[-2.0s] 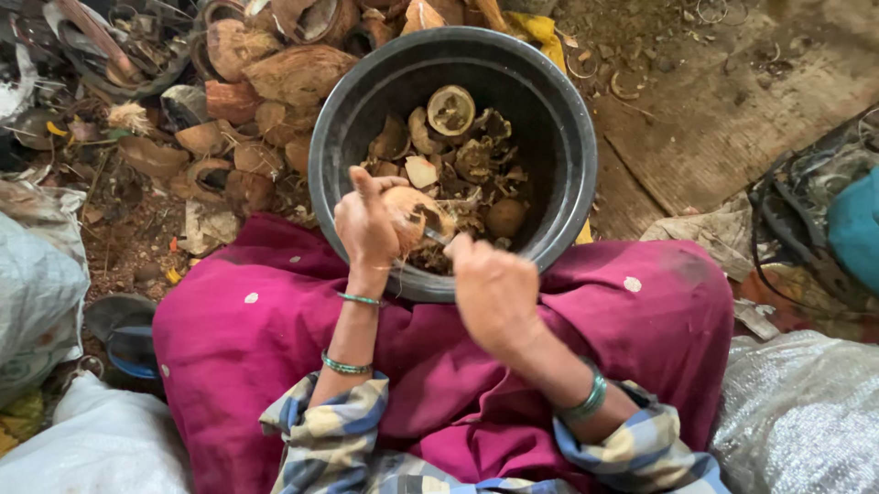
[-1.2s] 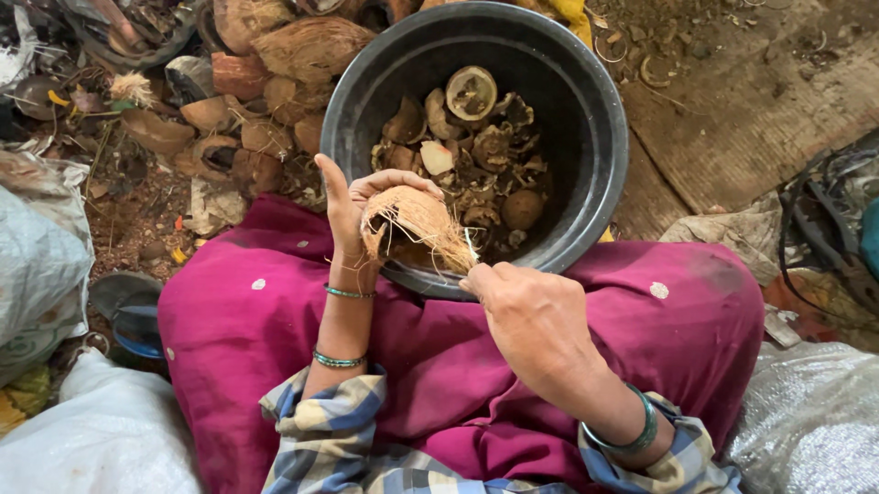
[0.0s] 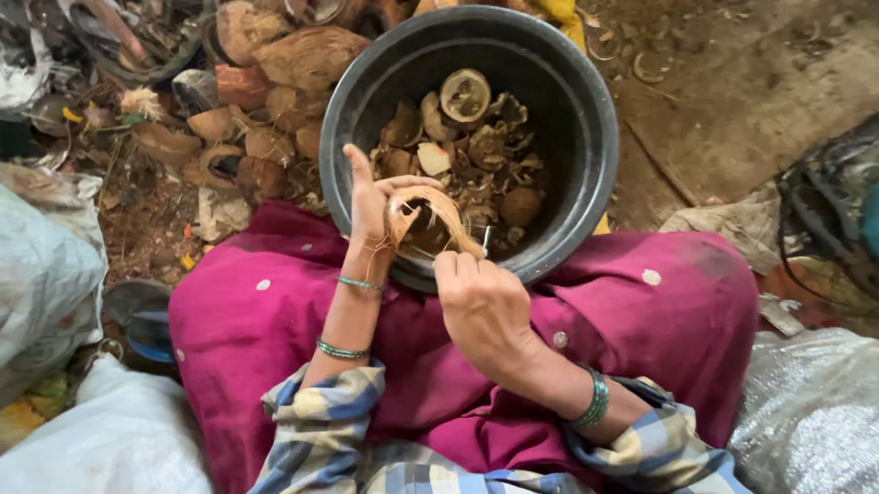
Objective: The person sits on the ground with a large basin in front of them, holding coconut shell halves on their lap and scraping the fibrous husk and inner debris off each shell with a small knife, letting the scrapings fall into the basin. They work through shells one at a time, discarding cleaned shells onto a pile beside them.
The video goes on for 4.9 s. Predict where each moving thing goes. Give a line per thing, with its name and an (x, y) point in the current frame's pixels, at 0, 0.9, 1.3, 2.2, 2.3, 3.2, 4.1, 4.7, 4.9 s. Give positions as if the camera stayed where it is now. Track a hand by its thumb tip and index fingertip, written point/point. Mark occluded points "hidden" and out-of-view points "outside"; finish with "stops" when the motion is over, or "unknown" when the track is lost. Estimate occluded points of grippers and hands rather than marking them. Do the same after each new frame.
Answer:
fibrous brown coconut shell: (426, 222) (432, 242) (432, 235) (427, 219) (424, 222) (428, 207) (424, 244) (418, 205) (418, 205)
small metal knife: hidden (461, 279) (459, 269) (456, 249) (450, 254) (482, 218) (455, 282) (449, 239) (455, 236)
left hand: (345, 144)/(439, 183) (359, 159)/(452, 205) (366, 153)/(454, 201) (380, 164)/(442, 182) (382, 167)/(434, 183) (399, 169)/(415, 167) (366, 164)/(443, 208) (355, 144)/(426, 168) (353, 150)/(422, 167)
right hand: (453, 275)/(453, 275) (492, 290)/(487, 288) (462, 289)/(463, 288) (481, 260)/(477, 259) (474, 265)/(466, 262) (489, 221)/(507, 235) (483, 294)/(479, 290) (470, 250)/(463, 250) (454, 246)/(470, 250)

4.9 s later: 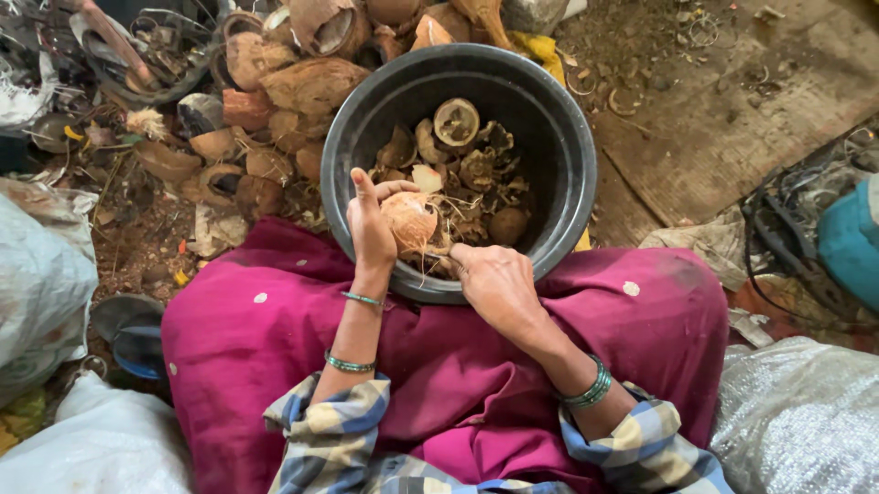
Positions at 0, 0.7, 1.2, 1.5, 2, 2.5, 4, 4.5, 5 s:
fibrous brown coconut shell: (411, 222) (409, 222) (395, 217) (396, 226) (414, 254) (408, 229) (423, 224) (413, 209) (411, 219)
small metal knife: (446, 252) (446, 252) (451, 237) (461, 247) (447, 295) (432, 262) (441, 258) (466, 237) (465, 241)
left hand: (350, 170)/(415, 188) (350, 175)/(410, 187) (317, 176)/(395, 177) (302, 177)/(394, 183) (340, 176)/(432, 216) (341, 166)/(421, 195) (376, 171)/(422, 188) (359, 173)/(409, 178) (340, 172)/(404, 176)
right hand: (445, 262)/(461, 266) (452, 259)/(454, 260) (461, 243)/(475, 254) (479, 259)/(482, 251) (473, 303)/(463, 290) (452, 279)/(447, 276) (470, 275)/(436, 243) (480, 248)/(474, 232) (479, 256)/(468, 230)

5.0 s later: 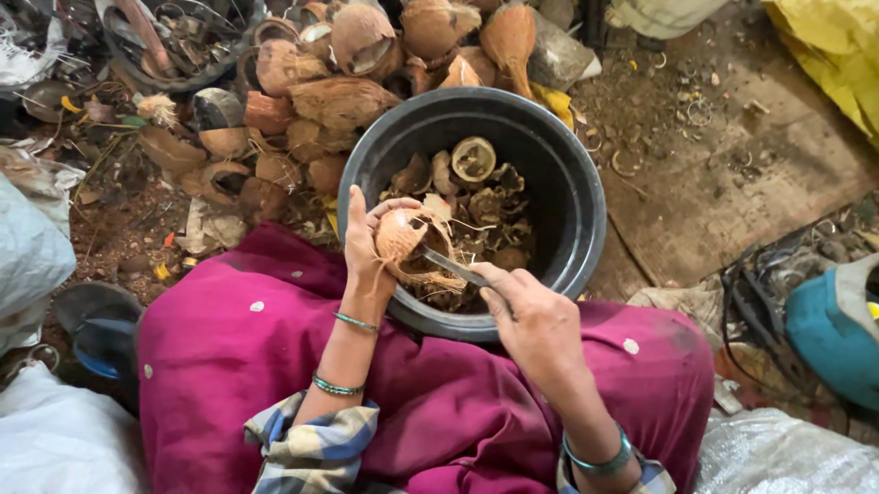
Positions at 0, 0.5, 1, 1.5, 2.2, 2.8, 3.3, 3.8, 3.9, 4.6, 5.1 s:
fibrous brown coconut shell: (412, 244) (436, 246) (404, 239) (425, 250) (418, 253) (421, 257) (428, 272) (435, 275) (435, 271) (433, 260) (439, 279)
small metal knife: (470, 276) (496, 280) (505, 265) (507, 278) (477, 251) (484, 277) (461, 336) (442, 322) (439, 320) (459, 294) (478, 307)
left hand: (349, 188)/(412, 201) (440, 229)/(435, 218) (330, 186)/(396, 193) (398, 218)/(419, 216) (360, 207)/(417, 207) (362, 207)/(422, 218) (365, 209)/(432, 233) (378, 211)/(438, 231) (375, 212)/(434, 227) (375, 209)/(423, 215) (414, 250)/(451, 242)
right hand: (482, 292)/(474, 265) (510, 290)/(504, 276) (516, 275)/(523, 267) (515, 285)/(523, 285) (473, 276)/(468, 249) (493, 296)/(497, 265) (479, 351)/(483, 348) (454, 336)/(456, 332) (452, 333)/(454, 329) (473, 304)/(472, 306) (492, 324)/(489, 324)

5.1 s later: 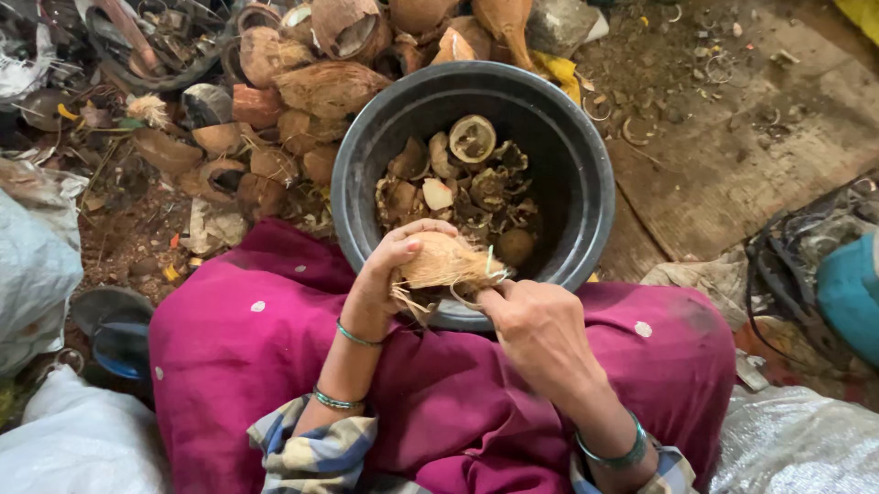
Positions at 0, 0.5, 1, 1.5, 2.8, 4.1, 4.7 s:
fibrous brown coconut shell: (442, 268) (443, 241) (402, 238) (431, 267) (423, 222) (441, 249) (462, 249)
small metal knife: (483, 294) (459, 287) (468, 279) (456, 312) (481, 280) (455, 307) (498, 273)
left hand: (415, 240)/(453, 228) (416, 218)/(432, 205) (360, 218)/(397, 196) (404, 245)/(438, 230) (385, 200)/(415, 188) (413, 200)/(443, 214) (452, 236)/(469, 219)
right hand: (498, 311)/(496, 311) (473, 298)/(475, 300) (483, 288)/(491, 287) (481, 330)/(473, 323) (498, 292)/(500, 276) (462, 302)/(471, 310) (504, 280)/(513, 277)

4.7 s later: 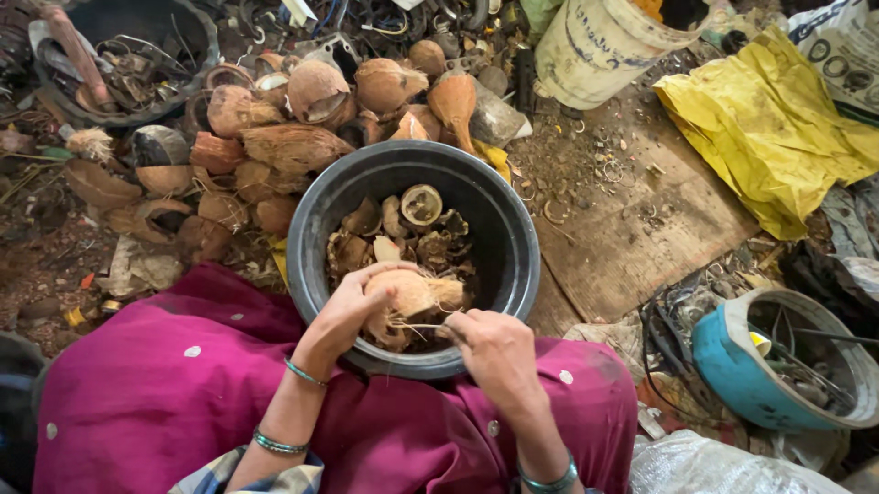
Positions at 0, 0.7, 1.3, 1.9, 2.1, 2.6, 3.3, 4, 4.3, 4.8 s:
fibrous brown coconut shell: (407, 302) (396, 289) (395, 289) (391, 288) (393, 276) (377, 274) (377, 310) (392, 300) (397, 295) (404, 296)
small metal knife: (439, 327) (420, 330) (424, 327) (422, 329) (428, 315) (443, 310) (418, 360) (414, 345) (422, 339) (437, 328)
left hand: (398, 289)/(414, 275) (399, 282)/(401, 263) (403, 285)/(398, 263) (403, 284)/(394, 260) (408, 280)/(393, 255) (350, 262)/(371, 242) (342, 298)/(381, 272) (397, 299)/(398, 275) (407, 295)/(402, 268) (408, 279)/(413, 266)
right hand: (444, 333)/(453, 330) (440, 340)/(433, 338) (425, 331)/(438, 337) (422, 333)/(439, 341) (439, 320)/(444, 329) (457, 316)/(467, 322) (422, 360)/(435, 362) (417, 352)/(428, 360) (421, 340)/(435, 349) (447, 336)/(448, 332)

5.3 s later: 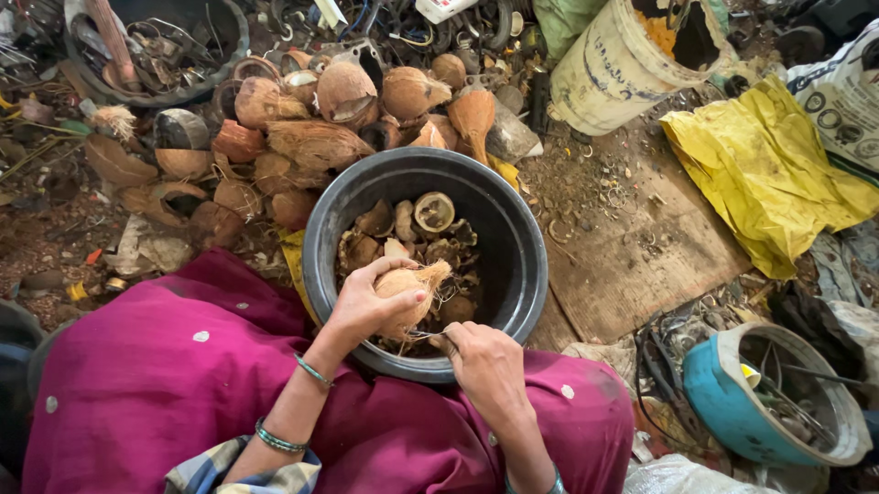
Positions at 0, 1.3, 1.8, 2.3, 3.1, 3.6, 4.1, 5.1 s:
fibrous brown coconut shell: (407, 296) (407, 296) (402, 291) (407, 289) (392, 266) (360, 270) (363, 297) (389, 333)
small metal knife: (434, 338) (436, 333) (430, 331) (432, 335) (445, 318) (472, 314) (440, 335) (445, 368)
left hand: (422, 297)/(415, 269) (422, 292)/(415, 267) (412, 280)/(407, 265) (414, 280)/(405, 263) (399, 257)/(384, 241) (328, 249)/(351, 236) (328, 251)/(383, 264) (376, 268)/(419, 307)
right hand: (433, 340)/(449, 343) (435, 337)/(450, 334) (426, 334)/(442, 340) (429, 336)/(450, 347) (452, 319)/(467, 333) (486, 324)/(487, 328) (456, 339)/(464, 332) (453, 371)/(461, 360)

